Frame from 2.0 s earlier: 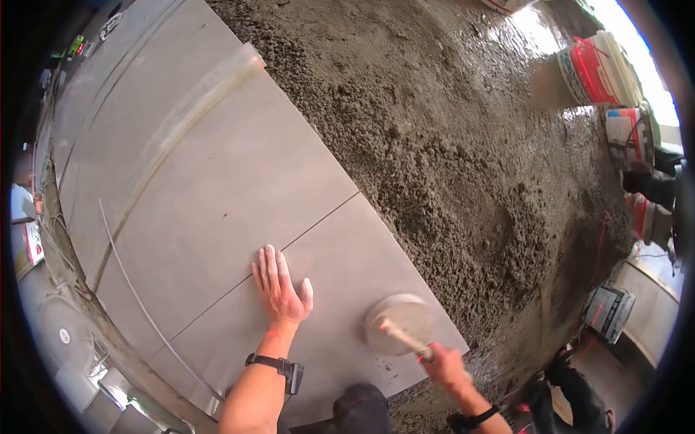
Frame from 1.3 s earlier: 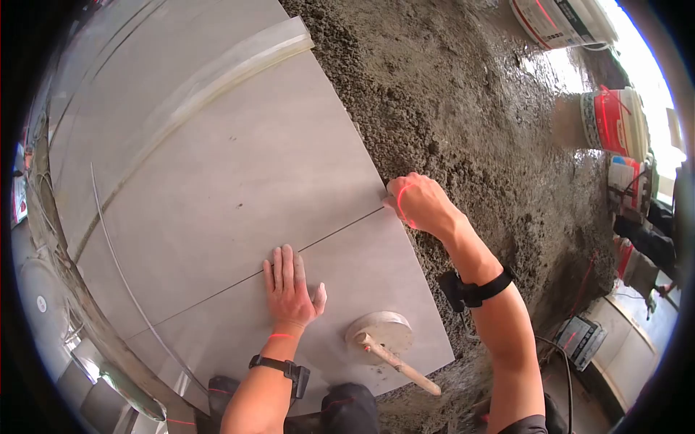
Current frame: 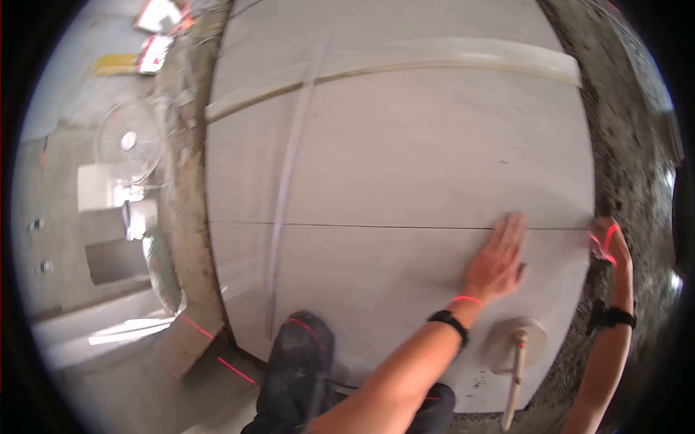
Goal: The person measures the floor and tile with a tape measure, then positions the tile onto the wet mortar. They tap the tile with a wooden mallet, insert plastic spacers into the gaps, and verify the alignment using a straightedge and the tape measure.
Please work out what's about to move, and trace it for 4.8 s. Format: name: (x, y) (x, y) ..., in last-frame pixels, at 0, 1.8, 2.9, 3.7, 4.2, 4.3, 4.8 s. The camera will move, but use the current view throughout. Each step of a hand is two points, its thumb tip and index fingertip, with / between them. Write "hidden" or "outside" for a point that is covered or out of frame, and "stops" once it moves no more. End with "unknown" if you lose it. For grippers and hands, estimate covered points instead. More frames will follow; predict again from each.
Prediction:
wooden mallet with round head: (518, 358) (344, 283) (146, 233) (168, 222) (179, 195) (210, 211) (226, 265)
left hand: (525, 267)/(521, 226) (210, 242)/(200, 244) (208, 259)/(210, 264) (212, 258)/(210, 262) (209, 220)/(207, 222) (208, 219)/(208, 222) (212, 221)/(212, 219)
right hand: (591, 230)/(594, 240) (338, 317)/(355, 323) (155, 236)/(156, 238) (180, 227)/(180, 228) (182, 209)/(186, 201) (215, 226)/(218, 220) (243, 282)/(249, 273)

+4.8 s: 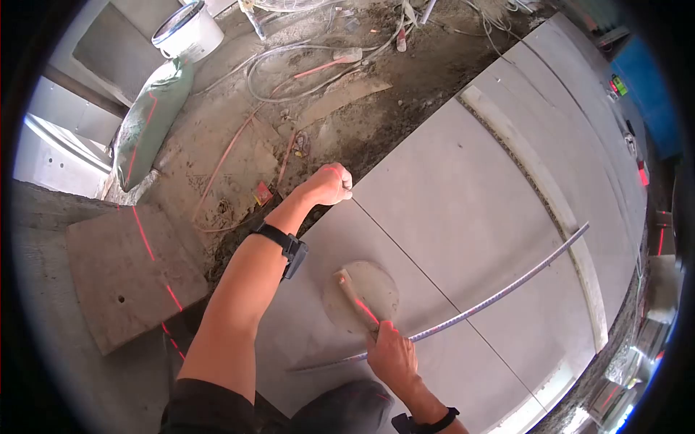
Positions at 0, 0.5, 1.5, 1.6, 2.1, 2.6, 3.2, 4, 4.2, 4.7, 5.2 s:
wooden mallet with round head: (362, 304) (353, 287) (419, 354) (445, 371) (469, 405) (466, 406) (468, 408) (425, 210) (431, 205) (445, 222) (446, 221)
left hand: (349, 195)/(346, 189) (349, 195)/(346, 189) (399, 238)/(401, 196) (438, 283)/(431, 241) (458, 304)/(437, 267) (358, 196)/(342, 184) (351, 193)/(339, 193) (351, 193)/(337, 195) (351, 192)/(338, 194) (358, 192)/(341, 196) (349, 211)/(340, 188)
right hand: (369, 340)/(382, 332) (361, 317)/(373, 317) (421, 389)/(433, 381) (440, 403)/(452, 395) (463, 427)/(470, 426) (461, 428)/(471, 423) (466, 426)/(473, 426) (424, 239)/(436, 243) (427, 232)/(438, 236) (443, 252)/(455, 252) (443, 251)/(456, 252)

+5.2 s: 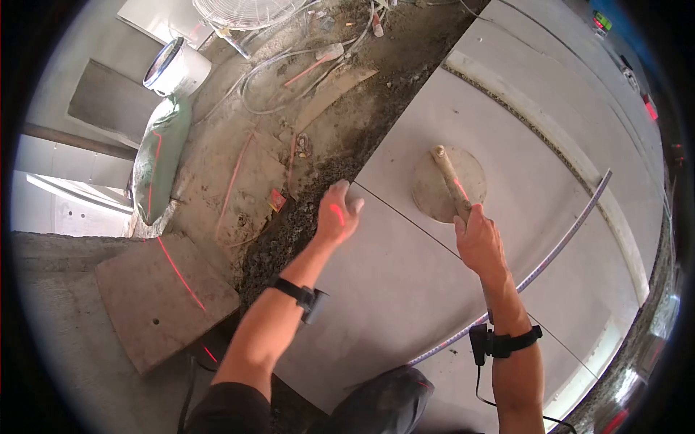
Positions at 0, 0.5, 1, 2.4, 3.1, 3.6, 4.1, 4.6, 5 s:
wooden mallet with round head: (454, 188) (454, 189) (454, 187) (461, 202) stops
long metal straightedge: (578, 158) (578, 158) (578, 158) (578, 158) (582, 206) (622, 186) (671, 194) (662, 186) (652, 245)
small red cardboard box: (650, 109) (650, 109) (650, 109) (650, 109) (650, 109) (650, 109) (650, 109) (651, 106) (649, 134)
left hand: (359, 198)/(345, 178) (365, 199)/(348, 186) (358, 194)/(349, 190) (565, 173)/(559, 154) (575, 191)/(573, 172) (574, 192)/(574, 170) stops
right hand: (458, 220)/(471, 218) (457, 218)/(470, 218) (458, 218)/(471, 216) (599, 264)/(603, 261) (622, 254)/(634, 234) (646, 282)/(659, 269) (671, 195)/(675, 210) (662, 178)/(665, 195) (645, 277)/(649, 285)

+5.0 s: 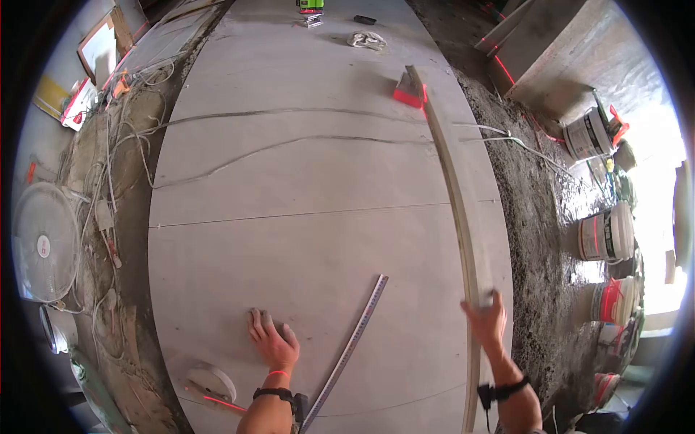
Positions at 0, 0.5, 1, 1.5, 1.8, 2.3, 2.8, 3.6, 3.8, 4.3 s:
long metal straightedge: (469, 244) (357, 222) (317, 210) (348, 182) stops
small red cardboard box: (409, 92) (407, 102) (407, 102) (408, 101) (426, 146) outside stops
left hand: (284, 326)/(266, 312) (284, 326)/(266, 312) (285, 326)/(264, 308) (283, 325)/(263, 308) (282, 322)/(265, 305) (277, 319)/(258, 306) outside/(388, 433) outside/(385, 430) stops
right hand: (463, 306)/(486, 296) (405, 307)/(426, 274) (373, 246)/(382, 213) (419, 118)/(416, 108) (444, 172)/(438, 159) outside outside/(435, 433) (510, 360)/(510, 359) (508, 362)/(507, 362) (506, 369)/(509, 365)

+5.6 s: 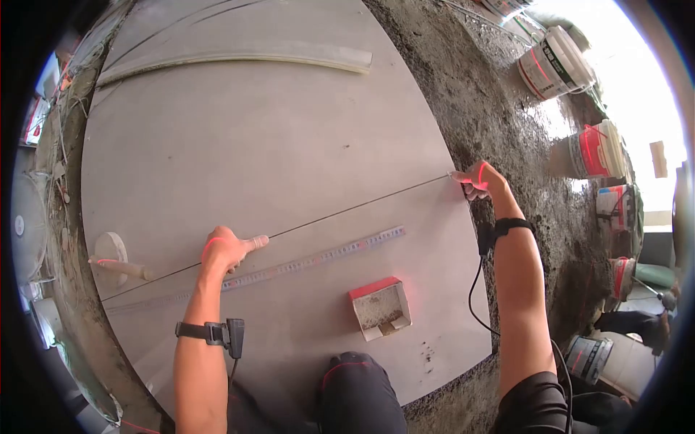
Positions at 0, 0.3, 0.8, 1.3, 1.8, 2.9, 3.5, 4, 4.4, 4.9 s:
left hand: (264, 241)/(234, 253) (270, 239)/(248, 251) (229, 256)/(217, 273) (213, 263)/(213, 284) (219, 296)/(221, 307) (225, 294)/(220, 297) (214, 289)/(217, 303) (385, 182)/(376, 184) (455, 175)/(449, 175) (408, 123)/(402, 140)
right hand: (451, 175)/(467, 189) (452, 176)/(466, 189) (384, 314)/(387, 310) (376, 317)/(376, 306) (378, 316)/(379, 310) (182, 270)/(186, 271) (216, 258)/(220, 255) (375, 200)/(379, 193) (379, 200)/(382, 207) (457, 177)/(457, 174)

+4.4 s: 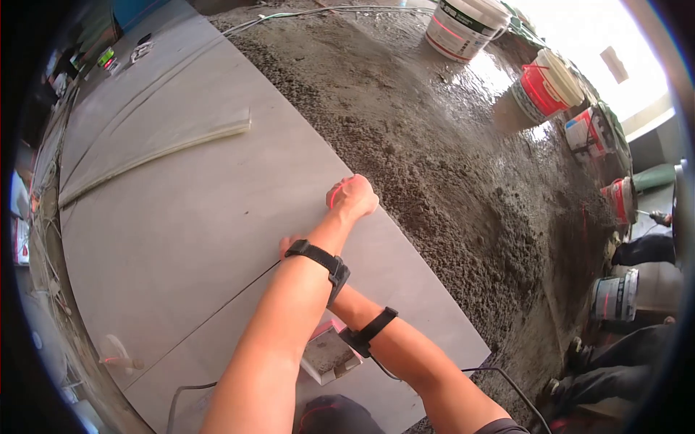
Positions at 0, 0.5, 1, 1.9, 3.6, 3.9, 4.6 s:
left hand: (363, 197)/(360, 197) (248, 189)/(245, 210) (184, 397)/(189, 409) outside outside outside outside
right hand: (280, 258)/(286, 263) (370, 196)/(370, 192) (472, 211)/(474, 208) (222, 306)/(227, 304) unknown

